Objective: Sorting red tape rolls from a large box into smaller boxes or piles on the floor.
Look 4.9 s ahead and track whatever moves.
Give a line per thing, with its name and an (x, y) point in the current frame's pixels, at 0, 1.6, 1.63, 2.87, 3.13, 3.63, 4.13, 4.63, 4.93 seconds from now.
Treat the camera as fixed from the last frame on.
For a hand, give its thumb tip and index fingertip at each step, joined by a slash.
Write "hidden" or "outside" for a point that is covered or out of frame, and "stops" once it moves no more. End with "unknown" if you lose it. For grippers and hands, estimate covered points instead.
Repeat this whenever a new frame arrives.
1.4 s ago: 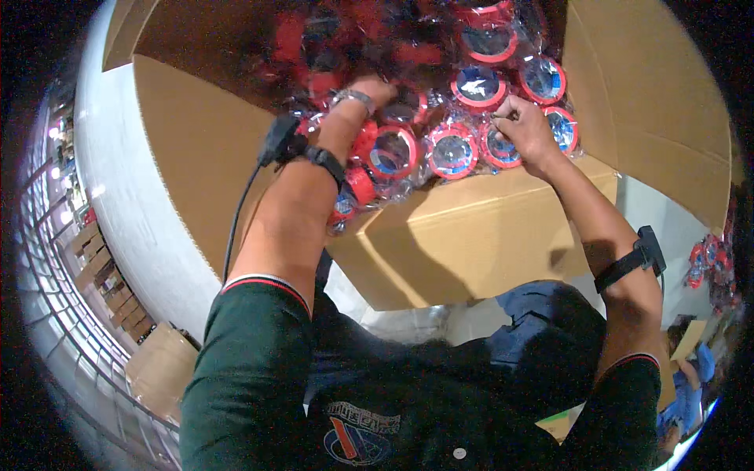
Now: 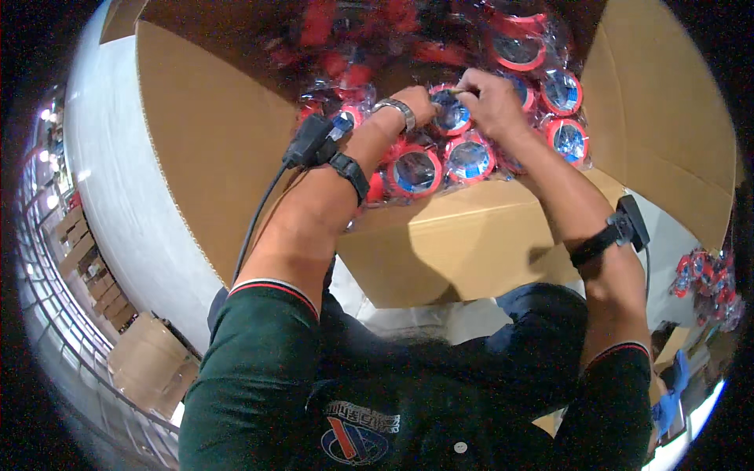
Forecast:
wrapped red tape roll: hidden (422, 58) (428, 62) (439, 58) (443, 50) stops
wrapped red tape roll: hidden hidden hidden hidden hidden hidden outside (481, 155) (469, 152)
left hand: (445, 110)/(424, 105) (411, 88)/(397, 74) (419, 83)/(405, 74) (435, 59)/(420, 49) (415, 32)/(414, 39) (434, 4)/outside outside (472, 142)/(465, 107) (461, 144)/(445, 116)
right hand: (460, 93)/(463, 90) (443, 64)/(445, 64) (452, 72)/(454, 72) (462, 72)/(468, 73) (496, 37)/(501, 41) (494, 52)/(502, 54) (495, 54)/(502, 59) (551, 130)/(555, 130) (533, 136)/(534, 133)

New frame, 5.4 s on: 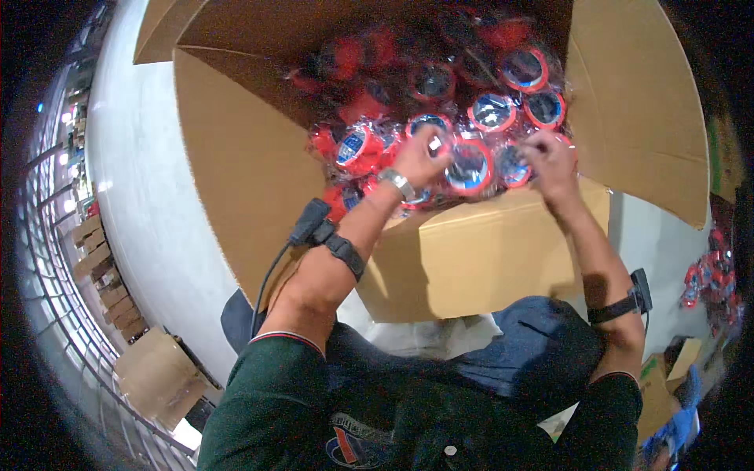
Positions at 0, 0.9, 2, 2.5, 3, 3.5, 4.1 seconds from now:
wrapped red tape roll: (415, 192) (408, 187) (499, 169) stops
wrapped red tape roll: hidden hidden hidden (390, 191) (398, 190) (407, 189) (420, 184)
left hand: (449, 156)/(437, 136) (396, 183)/(399, 158) (444, 176)/(441, 152) (386, 191)/(383, 180) (395, 186)/(396, 164) (413, 178)/(409, 154) (420, 161)/(399, 153)
right hand: (522, 151)/(522, 149) (536, 165)/(542, 159) (549, 150)/(552, 149) (545, 152)/(549, 151) (549, 151)/(553, 150) stops

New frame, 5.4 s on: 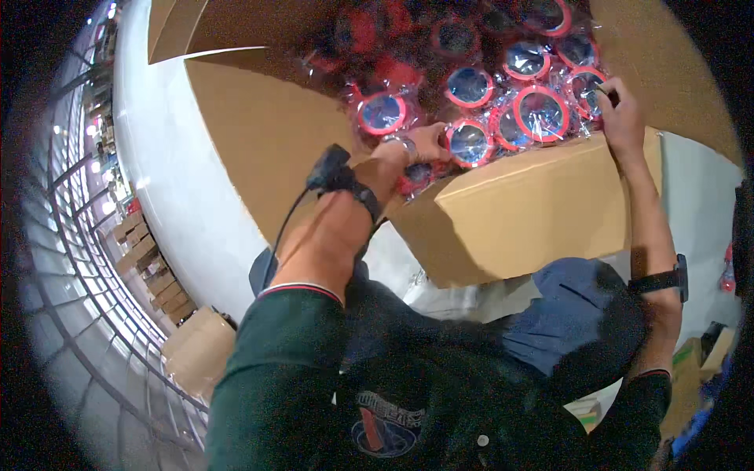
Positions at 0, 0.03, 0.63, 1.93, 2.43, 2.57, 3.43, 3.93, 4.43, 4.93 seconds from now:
wrapped red tape roll: (416, 175) (416, 175) (412, 170) (428, 163) (420, 164) stops
wrapped red tape roll: (382, 113) (382, 113) (382, 113) (382, 113) (409, 109) (403, 104) (394, 90) (506, 37) stops
wrapped red tape roll: hidden hidden hidden (378, 117) (378, 117) (383, 117) (413, 116) (559, 56) stops
left hand: (451, 154)/(448, 131) (447, 159)/(447, 138) (405, 189)/(398, 159) (432, 180)/(430, 138) (407, 101)/(403, 114) (394, 101)/(387, 112) (383, 101)/(382, 100) (418, 118)/(417, 105) (429, 97)/(414, 100) (400, 65)/(393, 74)

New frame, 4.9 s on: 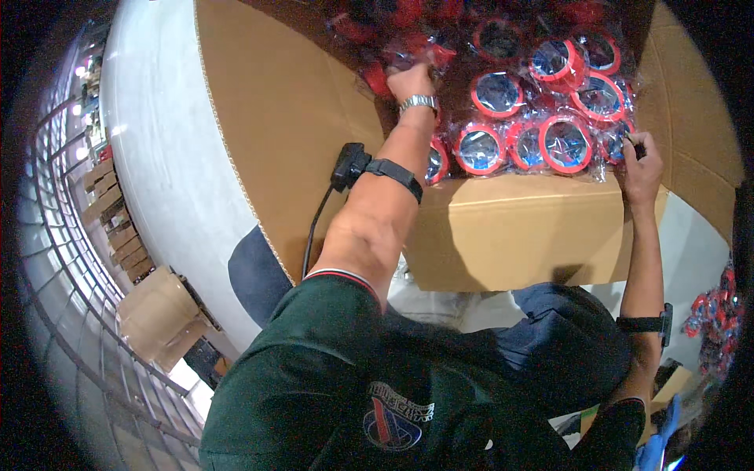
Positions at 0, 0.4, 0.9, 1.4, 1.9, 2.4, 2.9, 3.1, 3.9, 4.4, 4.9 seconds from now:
wrapped red tape roll: (421, 54) (417, 53) (430, 51) (517, 150) (509, 160) (509, 160) (509, 160) (509, 160) (509, 160) (518, 162) (491, 170)
wrapped red tape roll: hidden hidden hidden (413, 114) (424, 114) (467, 104) (464, 97) stops
wrapped red tape roll: (376, 77) (376, 77) (376, 77) (376, 77) (376, 77) (376, 77) (390, 75) (391, 81) (428, 115) (423, 115) (402, 111)
left hand: (426, 54)/(415, 61) (434, 52)/(419, 57) (439, 59)/(420, 65) (505, 147)/(499, 124) (417, 93)/(412, 102) (474, 105)/(456, 106) (452, 84)/(445, 64) (426, 83)/(410, 75) (422, 122)/(422, 105) (517, 173)/(513, 132) (510, 155)/(496, 144)
right hand: (628, 139)/(630, 141) (626, 136)/(629, 136) (630, 140)/(633, 141) (623, 133)/(625, 133) (629, 138)/(632, 139) (630, 147)/(633, 147) (633, 143)/(635, 144) (628, 140)/(632, 140) (630, 140)/(634, 140) (643, 141)/(644, 140) (411, 103)/(413, 100)

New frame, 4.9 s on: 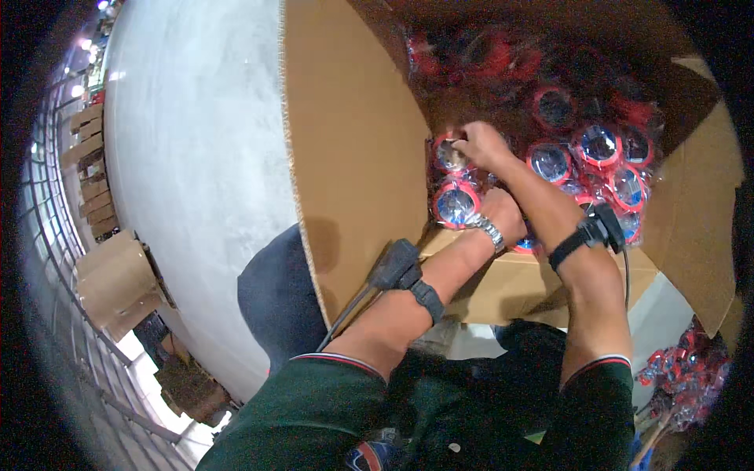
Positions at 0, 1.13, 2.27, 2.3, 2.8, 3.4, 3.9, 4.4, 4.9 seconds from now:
large cardboard box: (524, 159) (524, 159) (524, 159) (524, 159) (524, 159) (524, 159) (524, 159) (524, 159) (558, 182)
wrapped red tape roll: (521, 232) (522, 209) (519, 159) (522, 162) (521, 165) (522, 181) stops
wrapped red tape roll: (450, 152) (464, 143) (464, 143) (464, 143) (464, 143) (464, 143) (458, 140) (477, 205) (477, 205)
left hand: (535, 220)/(524, 206) (520, 200)/(514, 178) (504, 151)/(507, 133) (505, 152)/(509, 135) (505, 148)/(498, 132) (454, 134)/(455, 92) (463, 161)/(469, 141) (469, 145)/(474, 128) (295, 64)/(273, 10)
right hand: (458, 145)/(460, 142) (587, 163)/(590, 166) (540, 167)/(545, 167) (540, 165)/(545, 165) (543, 160)/(546, 159) (544, 162)/(547, 161) (544, 162)/(547, 161) (534, 260)/(535, 257) (552, 301)/(554, 301)

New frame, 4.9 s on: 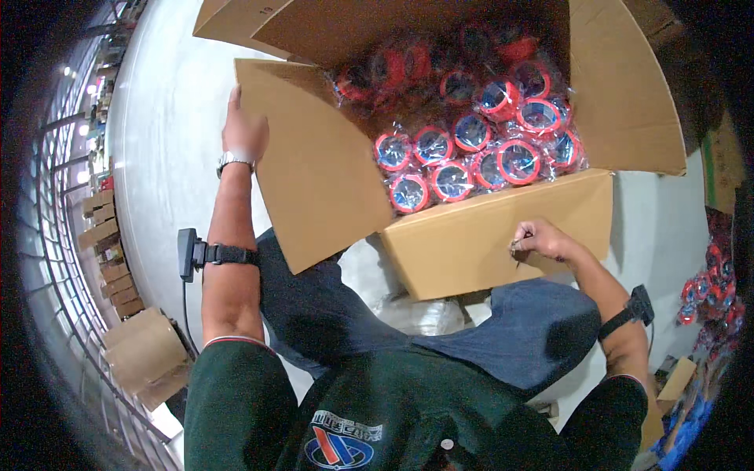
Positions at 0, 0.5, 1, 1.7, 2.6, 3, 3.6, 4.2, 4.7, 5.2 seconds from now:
large cardboard box: (450, 135) (442, 160) (450, 145) (429, 144) (423, 139) stops
wrapped red tape roll: (408, 193) (408, 193) (408, 193) (408, 193) (475, 214) (469, 211) (467, 209) (470, 211) stops
wrapped red tape roll: (388, 67) (388, 67) (402, 106) (420, 159) (462, 142) stops
left hand: (260, 121)/(242, 92) (295, 218)/(289, 189) (367, 125)/(391, 88) (404, 156)/(397, 133) (429, 109)/(427, 106) (379, 129)/(371, 122) (397, 103)/(396, 95) (402, 53)/(393, 42) (406, 76)/(398, 65) (390, 103)/(384, 91)
right hand: (514, 246)/(518, 246) (553, 200)/(557, 201) (527, 232)/(531, 230) (537, 179)/(541, 176) (485, 194)/(487, 192) (478, 187)/(477, 184) stops

